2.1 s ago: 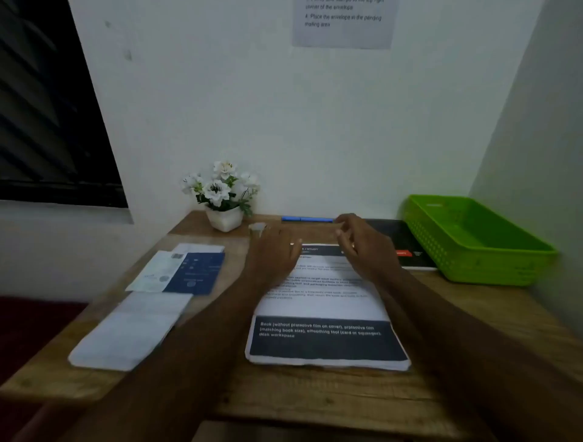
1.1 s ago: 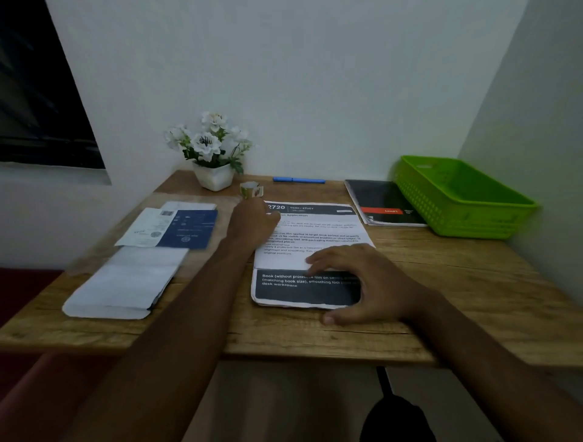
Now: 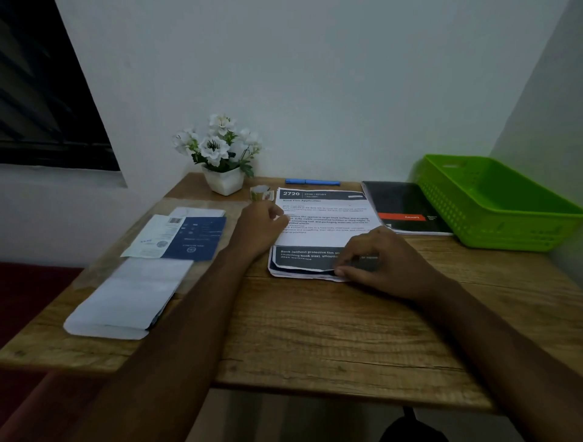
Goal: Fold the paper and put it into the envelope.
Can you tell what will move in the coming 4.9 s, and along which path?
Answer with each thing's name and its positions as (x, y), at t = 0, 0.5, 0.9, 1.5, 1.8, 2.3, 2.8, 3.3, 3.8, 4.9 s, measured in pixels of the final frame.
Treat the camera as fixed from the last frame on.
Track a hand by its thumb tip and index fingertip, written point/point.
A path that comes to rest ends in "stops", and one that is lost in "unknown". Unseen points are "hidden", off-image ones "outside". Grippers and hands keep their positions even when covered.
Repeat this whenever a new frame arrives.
printed paper sheet headed 2720: (326, 226) (333, 225) (352, 247) (348, 289) (349, 293) (344, 286) (343, 286) (345, 285) (344, 295) (344, 291)
stack of printed papers: (326, 231) (345, 235) stops
left hand: (287, 212)/(284, 213) (326, 254)/(329, 244) (329, 278)/(337, 265) (317, 369)/(322, 353) (325, 341)/(323, 318) (304, 234)/(280, 230) (295, 238)/(279, 226) (294, 244)/(287, 230) (276, 237)/(287, 235) (309, 257)/(300, 229)
right hand: (334, 273)/(332, 267) (367, 253)/(365, 244) (437, 289)/(429, 281) (426, 385)/(416, 376) (421, 340)/(413, 336) (370, 229)/(384, 234) (374, 235)/(386, 220) (378, 243)/(376, 230) (395, 243)/(372, 243) (374, 266)/(379, 247)

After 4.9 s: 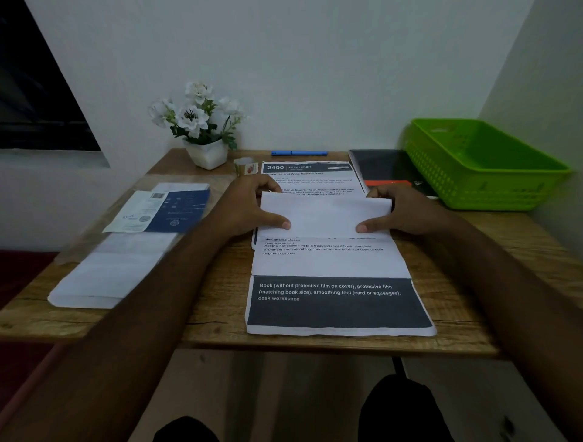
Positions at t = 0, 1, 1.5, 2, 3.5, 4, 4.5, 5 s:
printed paper sheet headed 2720: (330, 257) (330, 243) (329, 247) (329, 244) (332, 246) (336, 277) (335, 282) (340, 281)
left hand: (293, 224)/(283, 197) (272, 225)/(280, 218) (282, 225)/(282, 214) (284, 232)/(286, 209) (275, 230)/(284, 214) (265, 276)/(283, 272) (299, 285)/(307, 275) (307, 298)/(302, 268)
right hand: (358, 231)/(363, 212) (371, 220)/(361, 214) (388, 214)/(358, 223) (359, 233)/(352, 211) (369, 237)/(366, 224) (392, 288)/(368, 275) (329, 294)/(317, 271) (378, 293)/(359, 267)

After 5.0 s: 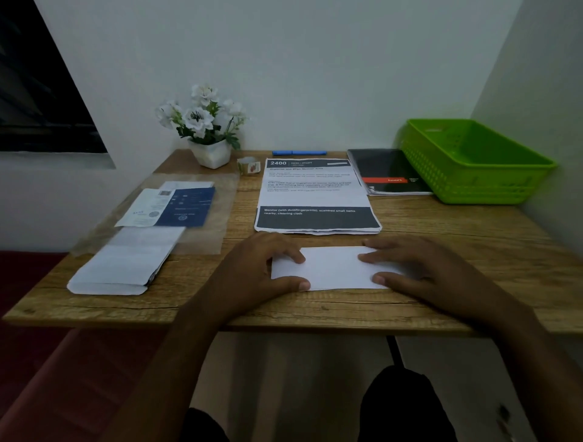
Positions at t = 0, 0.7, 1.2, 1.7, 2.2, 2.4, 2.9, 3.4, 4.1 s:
white envelope: (131, 253) (131, 253) (131, 253) (131, 253) (131, 253) (131, 253) (132, 256) (124, 233) (150, 179)
clear plastic sheet with blue and white card: (167, 207) (167, 207) (167, 207) (167, 207) (167, 207) (167, 207) (171, 207) (183, 191) (154, 187)
left hand: (310, 284)/(305, 257) (284, 256)/(286, 247) (284, 253)/(280, 239) (229, 245)/(237, 237) (120, 269)/(111, 253) (122, 276)/(116, 257) (134, 247)/(139, 239) (123, 194)/(123, 190) (116, 199)/(122, 194)
right hand: (376, 276)/(358, 254) (405, 256)/(393, 248) (393, 280)/(383, 254) (282, 286)/(273, 264) (154, 271)/(145, 260) (126, 286)/(130, 261) (128, 281)/(134, 268) (130, 255)/(128, 251) (234, 162)/(220, 145)

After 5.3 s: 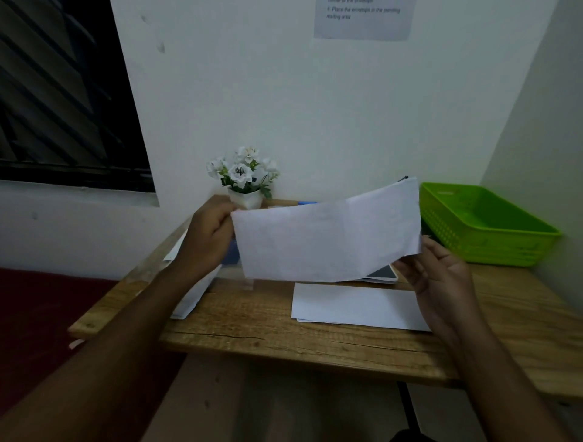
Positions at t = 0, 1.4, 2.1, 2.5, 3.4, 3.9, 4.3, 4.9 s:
white envelope: (330, 237) (300, 238) (300, 236) (299, 238) (303, 236) (307, 232) (314, 232) (317, 210)
left hand: (237, 202)/(249, 213) (344, 259)/(339, 204) (343, 257)/(329, 200) (344, 264)/(335, 205) (341, 265)/(342, 207) (342, 264)/(340, 206) (338, 256)/(347, 214) (357, 240)/(346, 179)
right hand: (414, 242)/(405, 234) (373, 225)/(365, 221) (374, 241)/(361, 229) (364, 237)/(358, 229) (362, 244)/(361, 225) (368, 235)/(365, 220) (368, 231)/(365, 217) (388, 213)/(383, 210)

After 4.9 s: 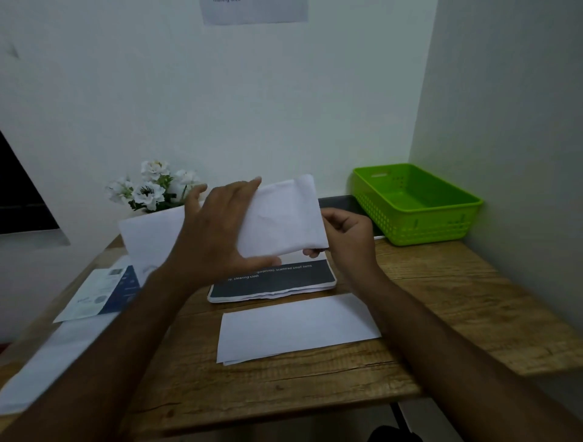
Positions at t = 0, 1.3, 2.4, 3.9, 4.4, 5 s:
printed paper sheet headed 2720: (297, 328) (297, 328) (297, 328) (338, 231) (336, 237) (342, 237)
white envelope: (228, 228) (251, 231) (227, 242) (169, 239) (170, 242) (185, 249)
left hand: (279, 254)/(256, 185) (278, 261)/(265, 191) (256, 272)/(249, 201) (204, 272)/(186, 198) (208, 273)/(191, 198) (219, 281)/(211, 205)
right hand: (310, 215)/(305, 212) (315, 214)/(312, 205) (313, 239)/(319, 229) (378, 249)/(387, 233) (374, 249)/(377, 238) (376, 238)/(378, 230)

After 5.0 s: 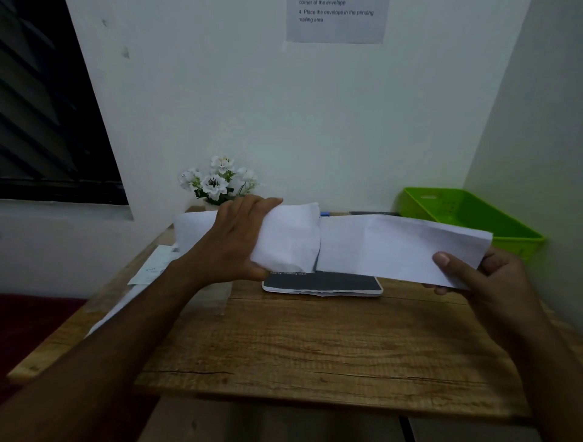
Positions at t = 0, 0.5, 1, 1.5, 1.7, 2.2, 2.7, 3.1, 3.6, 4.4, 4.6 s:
printed paper sheet headed 2720: (401, 250) (396, 267) (397, 261) (372, 257) (375, 257) (383, 260) (374, 262) hidden hidden hidden hidden
white envelope: (251, 239) (256, 245) (267, 252) (272, 255) (272, 256) (281, 257) (282, 259) (294, 261) (334, 223) (339, 230) (347, 247)
left hand: (276, 272)/(277, 203) (274, 277)/(282, 215) (282, 286)/(291, 221) (298, 291)/(306, 228) (303, 292)/(307, 225) (322, 294)/(324, 222) (324, 296)/(324, 223) (341, 298)/(343, 225) (360, 261)/(349, 179) (270, 197)/(270, 179) (268, 223)/(272, 214)
right hand: (437, 256)/(436, 249) (433, 261)/(434, 257) (433, 259)/(436, 252) (402, 256)/(404, 241) (407, 255)/(412, 241) (385, 255)/(384, 239) (377, 266)/(375, 263) (362, 272)/(359, 255) (368, 251)/(362, 247) (405, 266)/(403, 256) (416, 271)/(416, 262)

